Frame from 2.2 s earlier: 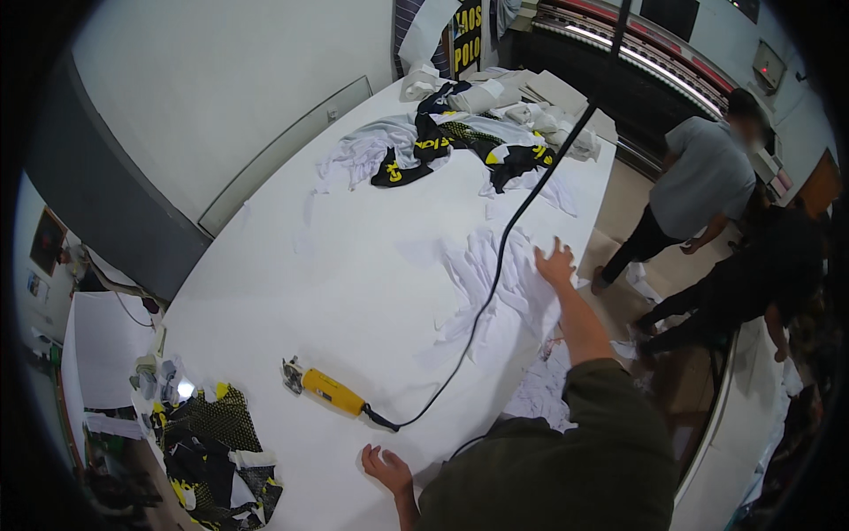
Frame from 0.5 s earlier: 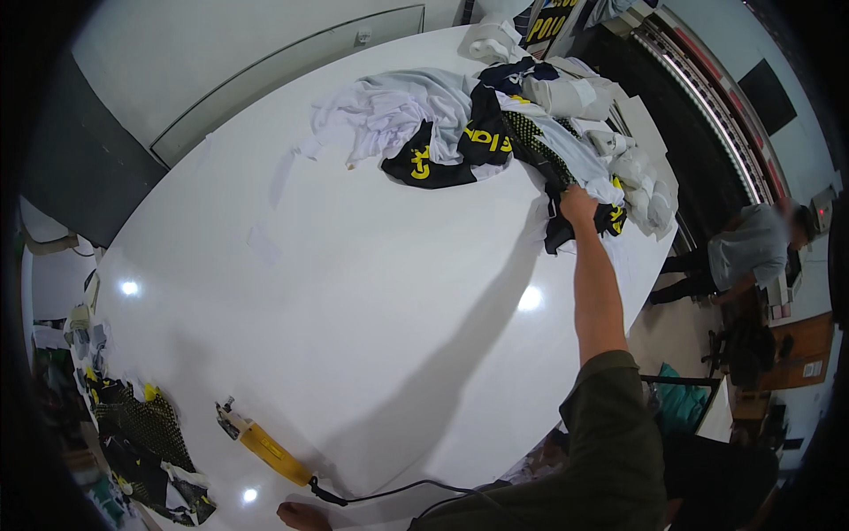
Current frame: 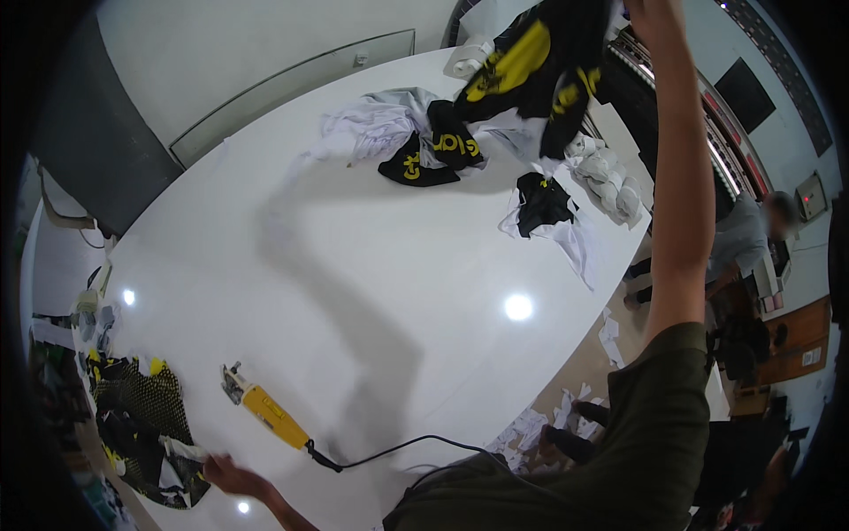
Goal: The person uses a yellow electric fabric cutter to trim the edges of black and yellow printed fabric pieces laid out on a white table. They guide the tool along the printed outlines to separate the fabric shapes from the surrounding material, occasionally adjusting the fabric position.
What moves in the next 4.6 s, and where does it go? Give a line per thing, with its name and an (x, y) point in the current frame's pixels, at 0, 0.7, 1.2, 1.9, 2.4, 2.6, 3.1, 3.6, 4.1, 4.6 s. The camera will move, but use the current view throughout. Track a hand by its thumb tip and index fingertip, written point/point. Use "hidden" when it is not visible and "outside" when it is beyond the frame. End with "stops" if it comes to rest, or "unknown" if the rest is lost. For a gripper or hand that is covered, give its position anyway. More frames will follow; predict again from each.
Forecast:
yellow electric fabric cutter: (272, 413) (272, 413) (272, 413) (272, 413) (283, 407) (345, 396) (461, 309) (469, 314) stops
large black, yellow and white printed fabric sheet: (544, 73) (125, 244) outside (273, 499) outside outside outside (270, 522) (241, 528) outside
small black fabric piece with yellow lettering: (422, 159) (422, 159) (430, 161) (526, 208) stops
left hand: (211, 454)/(206, 453) (105, 360)/(60, 321) (262, 530)/(235, 522) (291, 507)/(276, 510) unknown
right hand: outside (348, 24)/(328, 29) (418, 170)/(411, 146) (343, 331)/(339, 318) (293, 407)/(302, 380) (358, 389)/(362, 362) (472, 307)/(473, 287) (590, 360)/(586, 362) (424, 470)/(435, 466) (209, 507)/(195, 494)

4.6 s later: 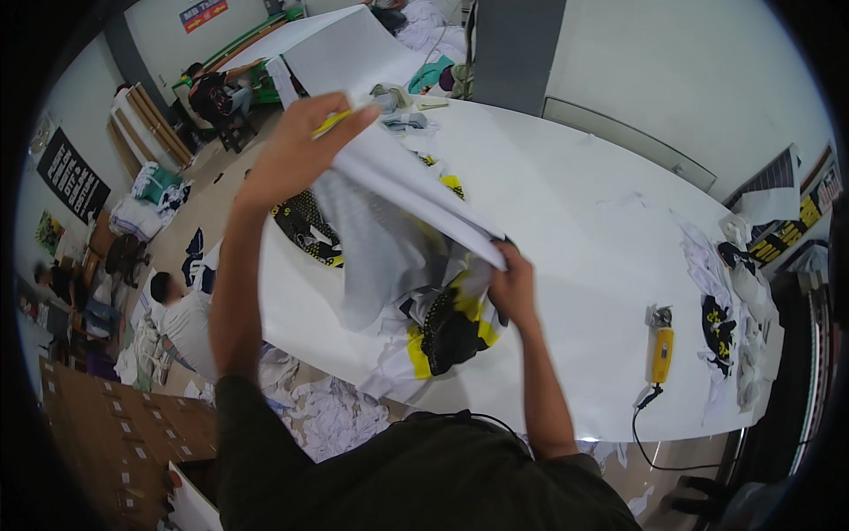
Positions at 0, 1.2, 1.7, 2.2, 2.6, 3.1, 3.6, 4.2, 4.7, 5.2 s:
large black, yellow and white printed fabric sheet: (411, 246) (597, 194) (638, 205) (601, 218) (379, 221) stops
left hand: (373, 123)/(350, 129) (359, 53)/(350, 37) (272, 134)/(270, 114) (413, 270)/(420, 261) (434, 349)/(433, 341) (401, 422)/(391, 414) (366, 485)/(361, 484) (403, 508)/(408, 510) (359, 486)/(364, 490) (315, 458)/(319, 462)
right hand: (488, 260)/(486, 243) (780, 162)/(781, 162) (818, 284)/(826, 273) (717, 303)/(716, 290) (696, 286)/(703, 269) (544, 292)/(538, 275) (402, 345)/(399, 319) (387, 351)/(393, 332) stops

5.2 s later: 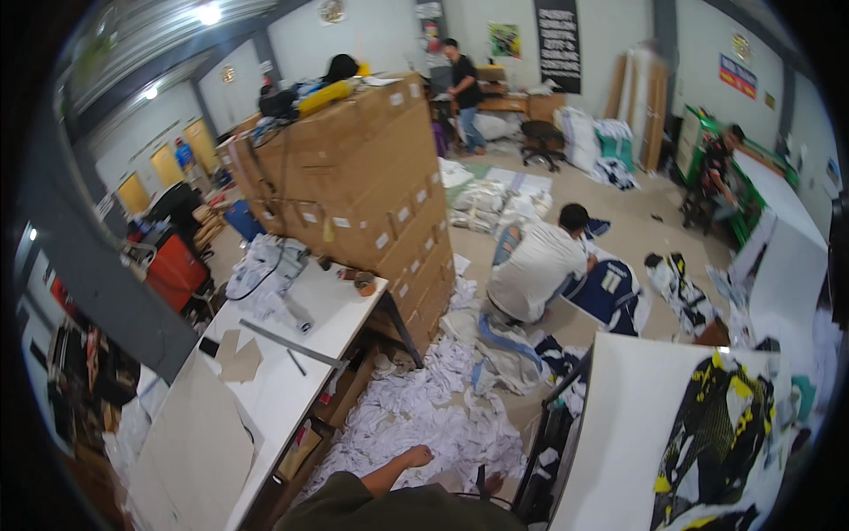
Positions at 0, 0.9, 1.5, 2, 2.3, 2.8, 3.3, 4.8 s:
left hand: (436, 458)/(430, 457) (398, 429)/(401, 423) (428, 416)/(422, 422) (439, 417)/(431, 424) (438, 417)/(431, 424) (423, 428)/(418, 434) (390, 426)/(387, 432) (433, 435)/(430, 442)
right hand: outside (615, 367)/(634, 366) (618, 372)/(635, 369) (618, 371)/(635, 366) (619, 371)/(636, 367) (622, 371)/(639, 368) (617, 362)/(636, 366) (611, 369)/(633, 366)

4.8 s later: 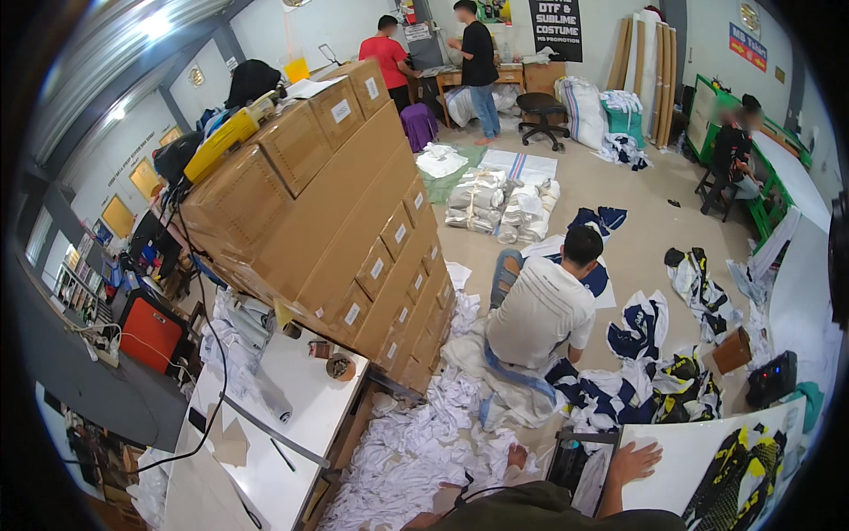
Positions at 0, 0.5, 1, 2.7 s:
left hand: (439, 506)/(437, 509) (420, 475)/(418, 481) (414, 461)/(412, 469) (389, 396)/(369, 389)

